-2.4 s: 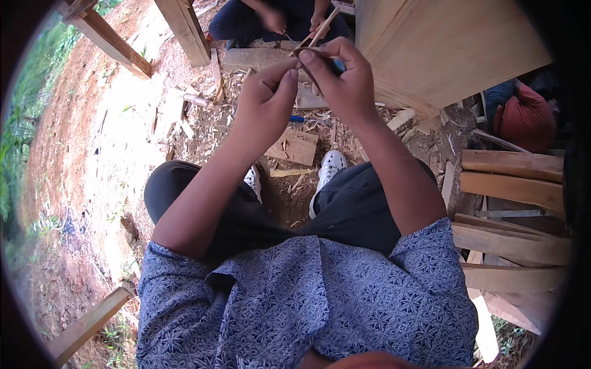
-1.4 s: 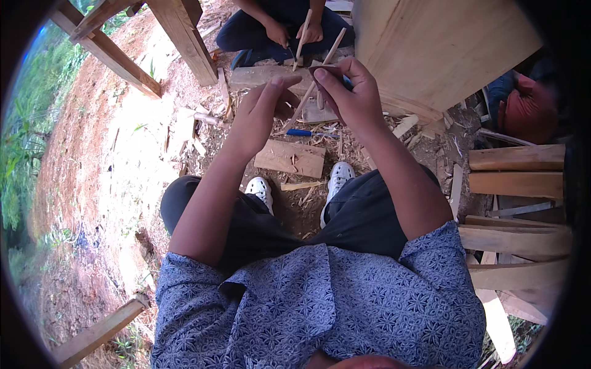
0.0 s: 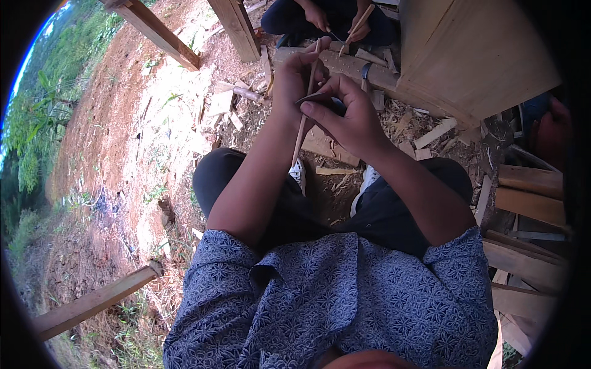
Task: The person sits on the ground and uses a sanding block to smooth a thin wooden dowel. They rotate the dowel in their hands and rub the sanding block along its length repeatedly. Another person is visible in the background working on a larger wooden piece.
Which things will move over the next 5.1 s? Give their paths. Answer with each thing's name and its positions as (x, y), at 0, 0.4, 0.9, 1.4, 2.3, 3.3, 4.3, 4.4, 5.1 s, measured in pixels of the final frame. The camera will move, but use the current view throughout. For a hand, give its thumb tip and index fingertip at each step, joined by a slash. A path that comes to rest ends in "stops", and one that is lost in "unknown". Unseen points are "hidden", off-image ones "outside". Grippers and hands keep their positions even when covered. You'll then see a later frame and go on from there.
thin wooden dowel: (308, 96) (297, 100) (294, 105) (305, 101) (308, 105) (313, 108) (316, 107) (316, 104) (316, 113)
dark red sandpaper block: (321, 101) (306, 118) (312, 115) (324, 109) (314, 149) (323, 145) (324, 154) (330, 141) (328, 158)
left hand: (313, 55)/(330, 40) (297, 50)/(315, 39) (295, 49)/(314, 36) (308, 50)/(324, 38) (316, 49)/(331, 38) (320, 54)/(335, 44) (319, 52)/(334, 41) (318, 52)/(333, 41) (321, 58)/(336, 47)
right hand: (306, 109)/(316, 102) (291, 122)/(304, 116) (295, 122)/(308, 117) (305, 115)/(322, 114) (301, 147)/(320, 142) (313, 134)/(333, 129) (312, 147)/(328, 143) (314, 142)/(330, 139) (317, 140)/(334, 136)

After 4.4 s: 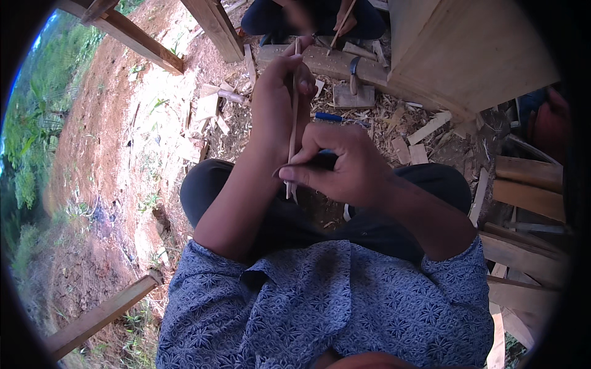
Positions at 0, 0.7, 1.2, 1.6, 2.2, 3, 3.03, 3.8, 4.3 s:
thin wooden dowel: (295, 116) (295, 126) (297, 120) (303, 122) (336, 105) (350, 82) (353, 67) (347, 75) (343, 76)
dark red sandpaper block: (309, 162) (307, 183) (310, 172) (321, 134) (371, 77) (373, 74) (360, 87) (374, 64) (377, 58)
left hand: (293, 57)/(311, 41) (296, 64)/(315, 48) (294, 59)/(312, 43) (306, 63)/(324, 44) (333, 71)/(350, 62) (346, 96)/(359, 82) (344, 95)/(357, 80) (339, 91)/(353, 84) (337, 89)/(351, 81)
right hand: (291, 165)/(309, 160) (294, 164)/(313, 157) (295, 172)/(312, 165) (301, 146)/(318, 134) (355, 74)/(364, 74) (352, 62)/(366, 71) (344, 69)/(358, 76) (355, 53)/(366, 61) (351, 52)/(363, 60)

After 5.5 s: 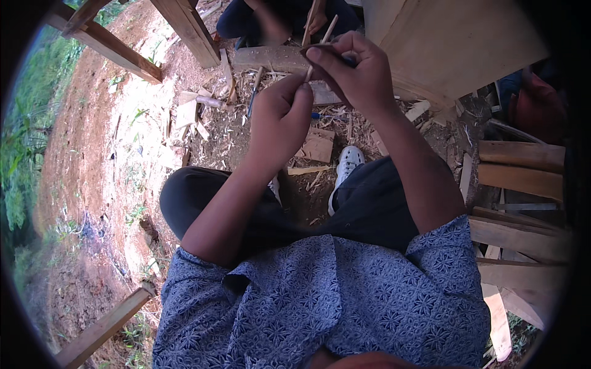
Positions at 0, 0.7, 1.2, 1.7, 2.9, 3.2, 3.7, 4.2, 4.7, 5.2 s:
thin wooden dowel: (308, 75) (309, 75) (311, 73) (315, 73) (357, 122) (350, 152) (351, 137) (330, 80) (337, 70) (343, 75)
dark red sandpaper block: (329, 65) (321, 77) (334, 62) (338, 57) (372, 90) (375, 102) (390, 78) (362, 73) (381, 61) (401, 61)
left hand: (303, 89)/(315, 82) (305, 87)/(318, 81) (306, 88)/(320, 81) (309, 88)/(319, 84) (329, 92)/(353, 93) (344, 108)/(353, 112) (348, 112)/(359, 110) (332, 97)/(326, 92) (335, 109)/(330, 57) (332, 102)/(325, 104)
right hand: (317, 45)/(331, 51) (311, 57)/(325, 64) (318, 47)/(332, 56) (320, 48)/(335, 58) (357, 62)/(340, 60) (356, 80)/(338, 78) (381, 44)/(365, 43) (337, 81)/(331, 72) (358, 58)/(351, 52) (383, 52)/(369, 47)

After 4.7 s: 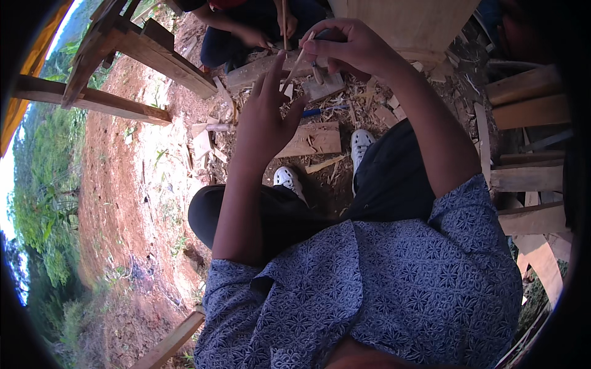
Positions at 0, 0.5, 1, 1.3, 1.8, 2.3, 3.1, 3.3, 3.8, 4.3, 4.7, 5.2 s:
thin wooden dowel: (295, 65) (299, 68) (300, 54) (295, 65) (309, 38) (292, 39) (272, 34) (261, 64) (243, 54) (277, 55) (284, 58) (292, 62)
dark red sandpaper block: (331, 41) (343, 33) (331, 38) (329, 46) (376, 30) (360, 36) (344, 41) (315, 73) (319, 53) (301, 72) stops
left hand: (307, 100)/(285, 56) (299, 95)/(299, 98) (325, 97)/(285, 47) (317, 99)/(288, 61) (250, 70)/(250, 50) (259, 76)/(252, 71) (249, 79)/(259, 70) (252, 69)/(263, 57) (249, 74)/(259, 63) (277, 81)/(279, 66) (284, 84)/(285, 68) (291, 87)/(293, 74)
right hand: (307, 47)/(303, 44) (320, 33)/(311, 34) (307, 37)/(305, 36) (308, 48)/(301, 47) outside (341, 3)/(335, 6) (324, 18)/(320, 18) (290, 66)/(286, 55) (307, 55)/(300, 43) (284, 70)/(287, 60) (288, 72)/(296, 66) (288, 59)/(304, 57)

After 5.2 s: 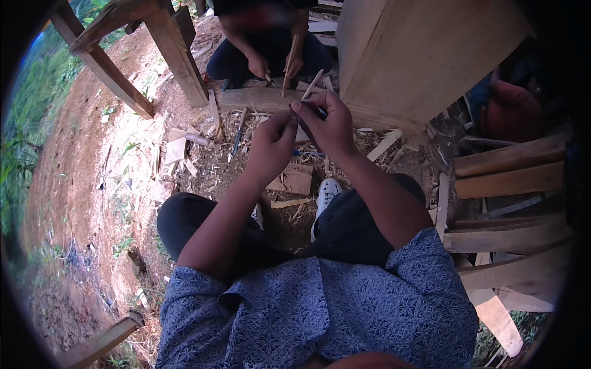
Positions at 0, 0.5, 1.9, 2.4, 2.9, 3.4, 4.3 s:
thin wooden dowel: (301, 101) (296, 104) (290, 108) (290, 107) (297, 106) stops
dark red sandpaper block: (307, 116) (307, 105) (302, 108) (301, 116) (305, 114) (318, 94) (305, 118)
right hand: (300, 98)/(312, 101) (295, 93)/(311, 97) (294, 81)/(307, 89) (291, 90)/(308, 94) (293, 92)/(312, 92) (302, 78)/(319, 83) (298, 82)/(317, 85)

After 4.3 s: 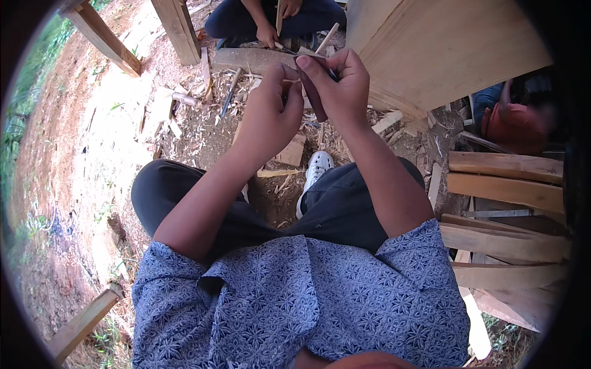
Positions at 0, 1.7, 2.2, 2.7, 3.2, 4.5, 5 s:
thin wooden dowel: (305, 69) (312, 66) (309, 76) (306, 76) (309, 78) (323, 81) (318, 67)
dark red sandpaper block: (313, 85) (337, 47) (322, 71) (320, 80) (317, 86) (355, 64) (342, 70)
left hand: (297, 86)/(296, 81) (303, 86)/(309, 84) (304, 83)/(309, 81) (304, 85)/(309, 86) (309, 85)/(311, 86) (313, 102)/(319, 105) (306, 90)/(315, 86)
right hand: (311, 43)/(332, 51) (329, 29)/(340, 41) (315, 47)/(332, 59) (316, 52)/(330, 58) (307, 57)/(329, 64) (355, 36)/(365, 47) (353, 43)/(347, 47)

